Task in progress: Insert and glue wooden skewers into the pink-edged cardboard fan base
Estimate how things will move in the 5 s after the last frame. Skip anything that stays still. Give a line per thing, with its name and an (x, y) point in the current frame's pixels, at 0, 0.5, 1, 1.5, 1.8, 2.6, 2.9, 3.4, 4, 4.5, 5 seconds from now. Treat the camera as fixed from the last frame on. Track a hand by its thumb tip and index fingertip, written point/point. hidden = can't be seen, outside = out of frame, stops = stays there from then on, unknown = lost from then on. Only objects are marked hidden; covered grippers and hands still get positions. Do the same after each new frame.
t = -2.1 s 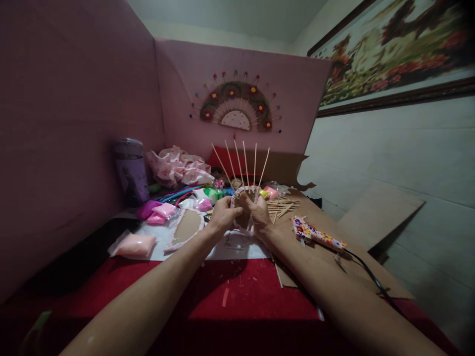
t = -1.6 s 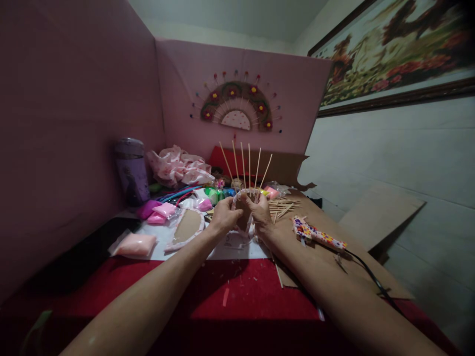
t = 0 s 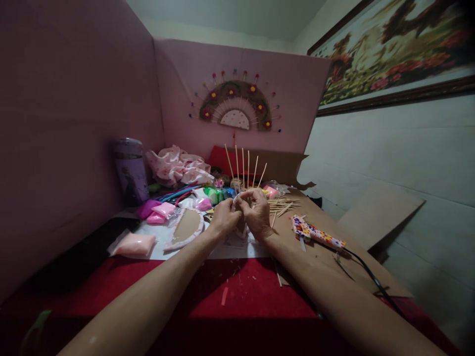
pink-edged cardboard fan base with wooden skewers: (243, 205) (243, 205) (242, 205) (242, 205) (243, 206) (243, 208) (244, 208) (244, 208) (244, 207) (237, 198) (239, 196)
left hand: (239, 213)/(240, 211) (238, 213)/(240, 211) (239, 211)/(240, 210) (239, 210)/(243, 209) (238, 213)/(243, 211) (241, 216)/(245, 219) (242, 215)/(244, 216) (241, 215)/(242, 218) (239, 216)/(241, 219) (234, 199)/(231, 200) (238, 198)/(232, 197)
right hand: (240, 197)/(241, 199) (238, 198)/(235, 200) (239, 197)/(234, 204) (236, 199)/(233, 202) (232, 201)/(230, 197) (232, 202)/(228, 201) (233, 201)/(228, 201) (232, 202)/(227, 202) (233, 202)/(227, 202) (252, 187)/(253, 189) (239, 194)/(243, 198)

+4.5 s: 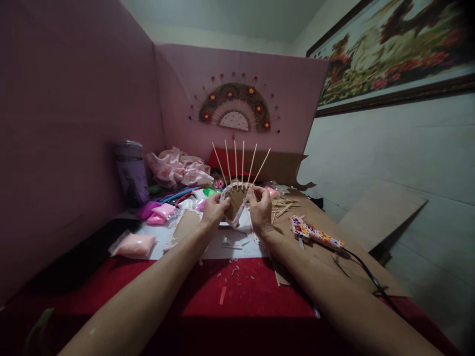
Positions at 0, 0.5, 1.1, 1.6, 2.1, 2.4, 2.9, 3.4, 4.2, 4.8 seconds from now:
left hand: (233, 199)/(230, 201) (237, 199)/(231, 198) (229, 190)/(227, 194) (227, 190)/(223, 192) (227, 190)/(220, 192) (228, 190)/(221, 192) (242, 202)/(237, 203) (245, 207)/(240, 202) stops
right hand: (250, 188)/(252, 190) (237, 195)/(241, 199) (235, 197)/(241, 203) (233, 199)/(235, 201) (233, 198)/(237, 202) (234, 198)/(238, 201) (238, 194)/(242, 199) (239, 194)/(241, 197) (245, 194)/(253, 189) (246, 196)/(256, 187)

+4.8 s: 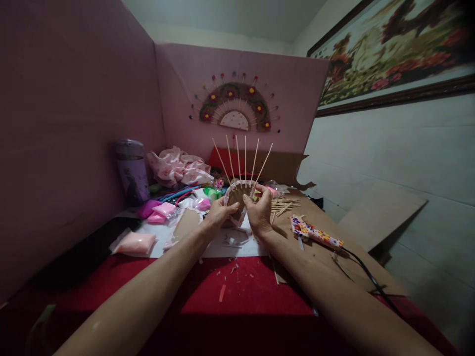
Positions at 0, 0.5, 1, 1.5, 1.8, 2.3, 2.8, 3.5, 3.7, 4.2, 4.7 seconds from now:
right hand: (246, 195)/(256, 186) (243, 195)/(247, 188) (243, 193)/(242, 193) (243, 195)/(242, 193) (241, 194)/(243, 188) (244, 193)/(241, 194) (244, 195)/(242, 197) (244, 194)/(243, 196) (242, 194)/(245, 190) (243, 192)/(251, 189) (238, 196)/(242, 195)

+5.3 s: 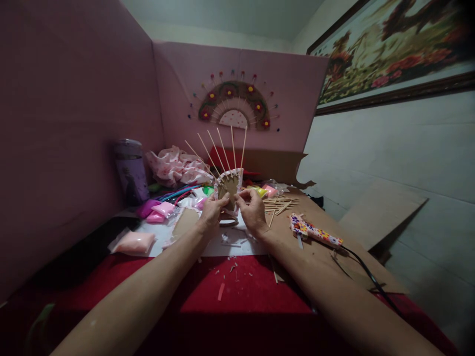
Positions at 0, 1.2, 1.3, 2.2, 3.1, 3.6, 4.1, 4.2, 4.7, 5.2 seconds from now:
pink-edged cardboard fan base with wooden skewers: (229, 188) (235, 184) (234, 184) (232, 184) (230, 185) (240, 185) (235, 186) stops
left hand: (234, 194)/(229, 193) (221, 192)/(223, 189) (221, 192)/(225, 189) (220, 192)/(222, 190) (221, 192)/(223, 195) (233, 199)/(235, 202) (221, 194)/(219, 198) (221, 194)/(219, 199) (225, 200)/(224, 197) (226, 198)/(225, 197)
right hand: (236, 194)/(240, 196) (232, 194)/(234, 200) (231, 195)/(233, 201) (228, 197)/(232, 204) (229, 198)/(229, 198) (236, 193)/(239, 198) (234, 194)/(236, 199) stops

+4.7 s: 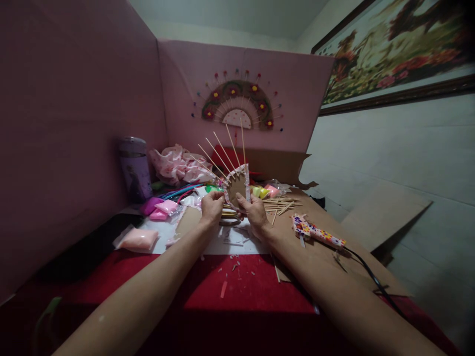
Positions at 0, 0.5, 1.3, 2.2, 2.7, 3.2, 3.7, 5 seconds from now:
pink-edged cardboard fan base with wooden skewers: (237, 184) (237, 184) (228, 186) (238, 193) (234, 192) stops
left hand: (228, 199)/(227, 196) (229, 197)/(227, 196) (228, 187)/(227, 190) (242, 195)/(236, 201) (238, 193)/(235, 197) (234, 190)/(230, 196) (231, 190)/(229, 193) unknown
right hand: (236, 193)/(237, 197) (236, 193)/(237, 197) (240, 191)/(240, 204) (246, 192)/(246, 194) (252, 189)/(250, 192) (268, 182)/(261, 186) (256, 185)/(251, 193) (233, 197)/(239, 206)

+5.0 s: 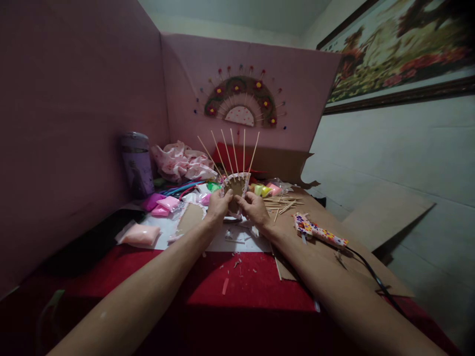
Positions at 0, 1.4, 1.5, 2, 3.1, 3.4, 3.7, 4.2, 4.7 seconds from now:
right hand: (235, 195)/(241, 203) (234, 195)/(240, 203) (235, 194)/(241, 202) (244, 187)/(248, 199) (243, 188)/(248, 198) unknown

